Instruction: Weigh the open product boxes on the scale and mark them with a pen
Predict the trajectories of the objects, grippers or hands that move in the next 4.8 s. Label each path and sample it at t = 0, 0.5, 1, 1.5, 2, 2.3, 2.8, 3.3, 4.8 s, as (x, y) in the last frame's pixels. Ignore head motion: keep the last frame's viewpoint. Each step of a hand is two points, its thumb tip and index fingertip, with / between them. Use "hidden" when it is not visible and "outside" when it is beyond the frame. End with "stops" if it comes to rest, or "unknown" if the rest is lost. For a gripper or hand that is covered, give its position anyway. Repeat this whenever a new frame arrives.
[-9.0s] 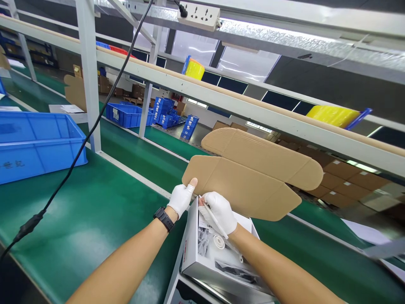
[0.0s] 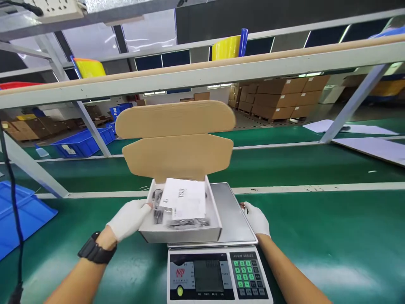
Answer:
white product box with open brown lid: (181, 209) (203, 211) (203, 211) (203, 211) (200, 215) (200, 215) (197, 215) (195, 215) (199, 215)
white pen: hidden hidden hidden (243, 178) (182, 186) (184, 188) (184, 190) (183, 190) (254, 197)
white S3 instruction booklet: (182, 195) (182, 195) (182, 195) (182, 195) (182, 195) (182, 195) (182, 195) (182, 195) (183, 182)
small white printed card: (189, 210) (189, 210) (189, 210) (189, 210) (189, 210) (189, 210) (189, 210) (189, 210) (225, 178)
left hand: (152, 201)/(152, 211) (146, 223)/(147, 228) (145, 225)/(147, 230) (140, 204)/(145, 208) (161, 167)/(169, 175) (162, 168)/(166, 181) (162, 168)/(166, 181) (162, 168)/(165, 182) (162, 175)/(158, 186)

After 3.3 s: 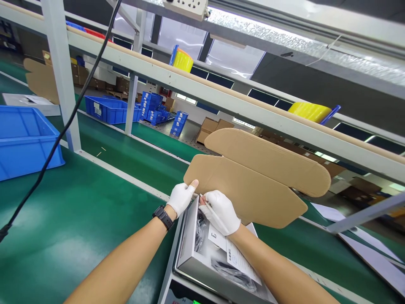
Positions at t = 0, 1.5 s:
white product box with open brown lid: (221, 252) (234, 258)
white pen: (214, 215) (313, 277)
white S3 instruction booklet: (219, 238) (216, 207)
small white printed card: (243, 263) (271, 231)
left hand: (197, 180)/(192, 194) (208, 192)/(198, 200)
right hand: (203, 197)/(207, 206) (288, 234)/(280, 231)

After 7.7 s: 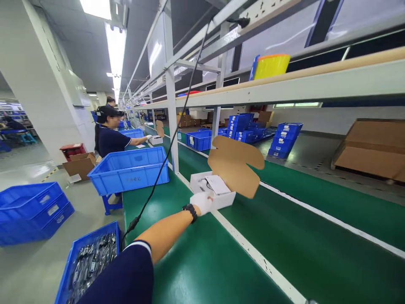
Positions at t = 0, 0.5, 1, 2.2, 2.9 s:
white product box with open brown lid: (213, 189) (192, 285) (205, 264) hidden hidden
left hand: (211, 196)/(210, 199) (167, 244)/(169, 238) (177, 228)/(176, 240) (215, 295)/(214, 297) (220, 290)/(220, 295)

